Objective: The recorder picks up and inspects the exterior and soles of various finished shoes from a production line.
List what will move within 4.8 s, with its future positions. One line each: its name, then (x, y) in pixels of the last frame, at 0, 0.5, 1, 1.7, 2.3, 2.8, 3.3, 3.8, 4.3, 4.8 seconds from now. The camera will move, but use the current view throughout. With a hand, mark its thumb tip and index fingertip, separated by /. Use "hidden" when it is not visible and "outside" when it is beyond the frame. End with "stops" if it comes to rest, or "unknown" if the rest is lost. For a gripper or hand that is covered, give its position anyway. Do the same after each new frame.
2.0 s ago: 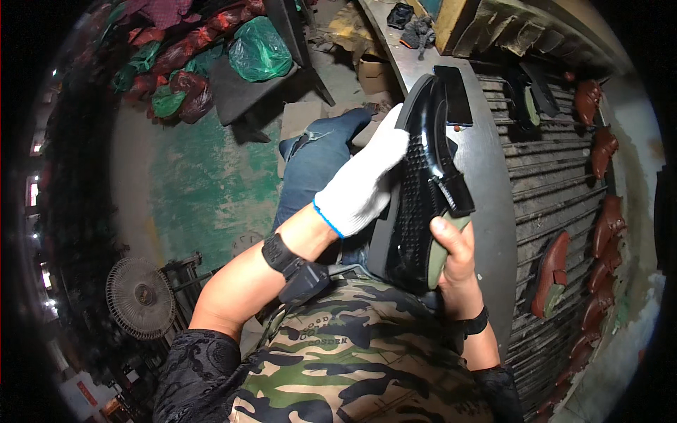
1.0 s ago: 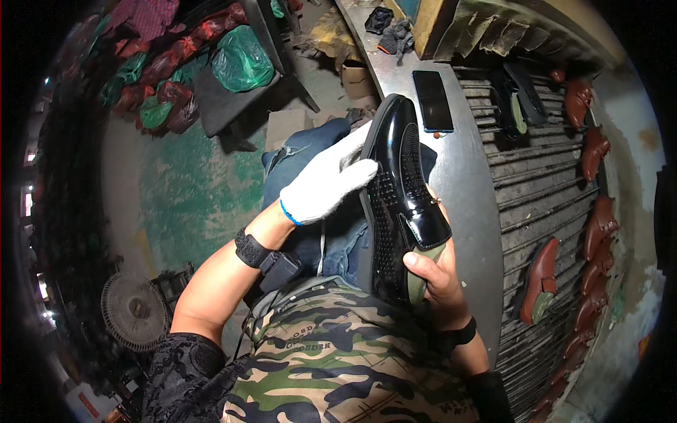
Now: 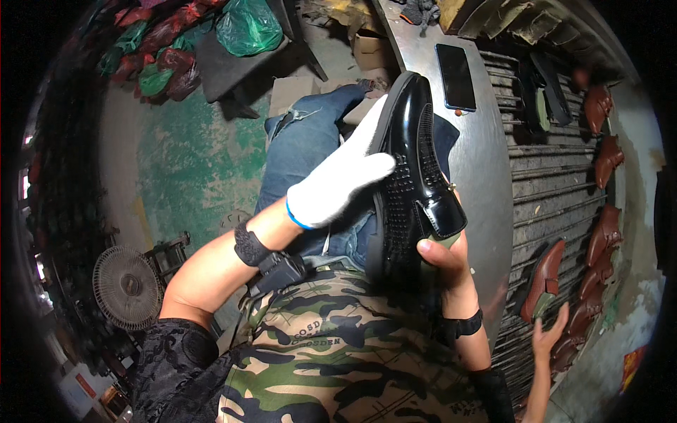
glossy black loafer on a green last: (413, 180) (448, 170) (551, 203) (554, 223) stops
glossy black loafer upper on a green last: (534, 103) (534, 103) (534, 103) (534, 103) (532, 101) (420, 169) (406, 147) (408, 142) (407, 140) (358, 136)
black rubber shoe sole: (552, 89) (552, 89) (552, 89) (535, 82) (335, 87) (376, 84) (344, 114) (340, 125) (354, 142) (496, 236)
left hand: (408, 166)/(394, 100) (374, 96)/(417, 90) (257, 77)/(301, 71) (436, 75)/(427, 48) (307, 80)/(358, 63) (355, 37)/(390, 43) (378, 49)/(398, 13) (381, 49)/(405, 20) (416, 96)/(400, 28) (448, 242)/(526, 172)
right hand: (425, 245)/(425, 172) (455, 223)/(452, 167) (549, 225)/(570, 205) (561, 151)/(546, 127) (542, 125)/(535, 124) (395, 248)/(433, 149) (381, 238)/(447, 145) (384, 233)/(448, 143) (384, 231)/(444, 142) (545, 206)/(443, 110)

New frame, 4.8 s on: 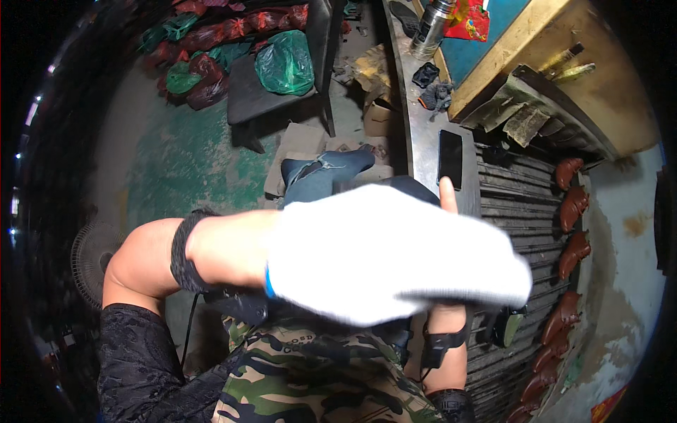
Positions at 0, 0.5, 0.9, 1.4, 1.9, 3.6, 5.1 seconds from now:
glossy black loafer upper on a green last: (361, 209) (330, 199) (362, 178) (384, 211) (412, 241) (442, 215) (519, 250)
black rubber shoe sole: (450, 297) (377, 212) (416, 233) (419, 245) (430, 273) (413, 216) (503, 250)
left hand: (416, 299)/(479, 259) (347, 191)/(333, 147) (391, 192)/(362, 113) (351, 160)/(402, 164) (398, 190)/(421, 184) (395, 185)/(410, 184) (358, 185)/(368, 173)
right hand: (495, 284)/(431, 200) (387, 191)/(379, 178) (361, 261)/(479, 182) (366, 266)/(485, 212) (440, 278)/(489, 220) (447, 245)/(423, 219) (519, 253)/(536, 248)

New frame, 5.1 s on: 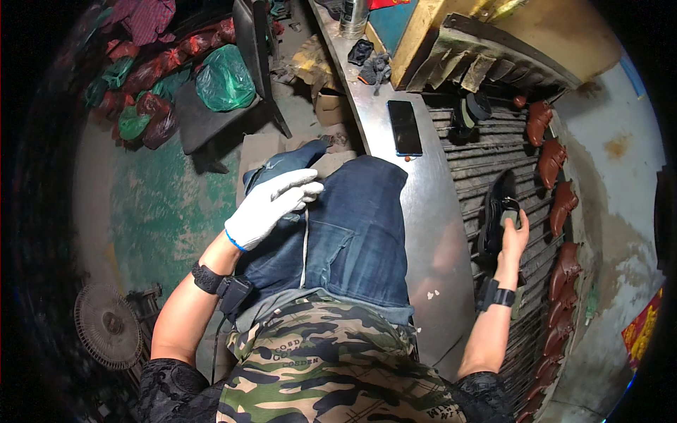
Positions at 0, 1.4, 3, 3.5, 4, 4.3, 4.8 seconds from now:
glossy black loafer upper on a green last: (502, 215) (498, 257) stops
black rubber shoe sole: (486, 219) (482, 258) stops
left hand: (302, 193)/(314, 175) (348, 217)/(351, 197) stops
right hand: (504, 217)/(521, 208) (377, 206)/(375, 197) (381, 202)/(379, 195) stops

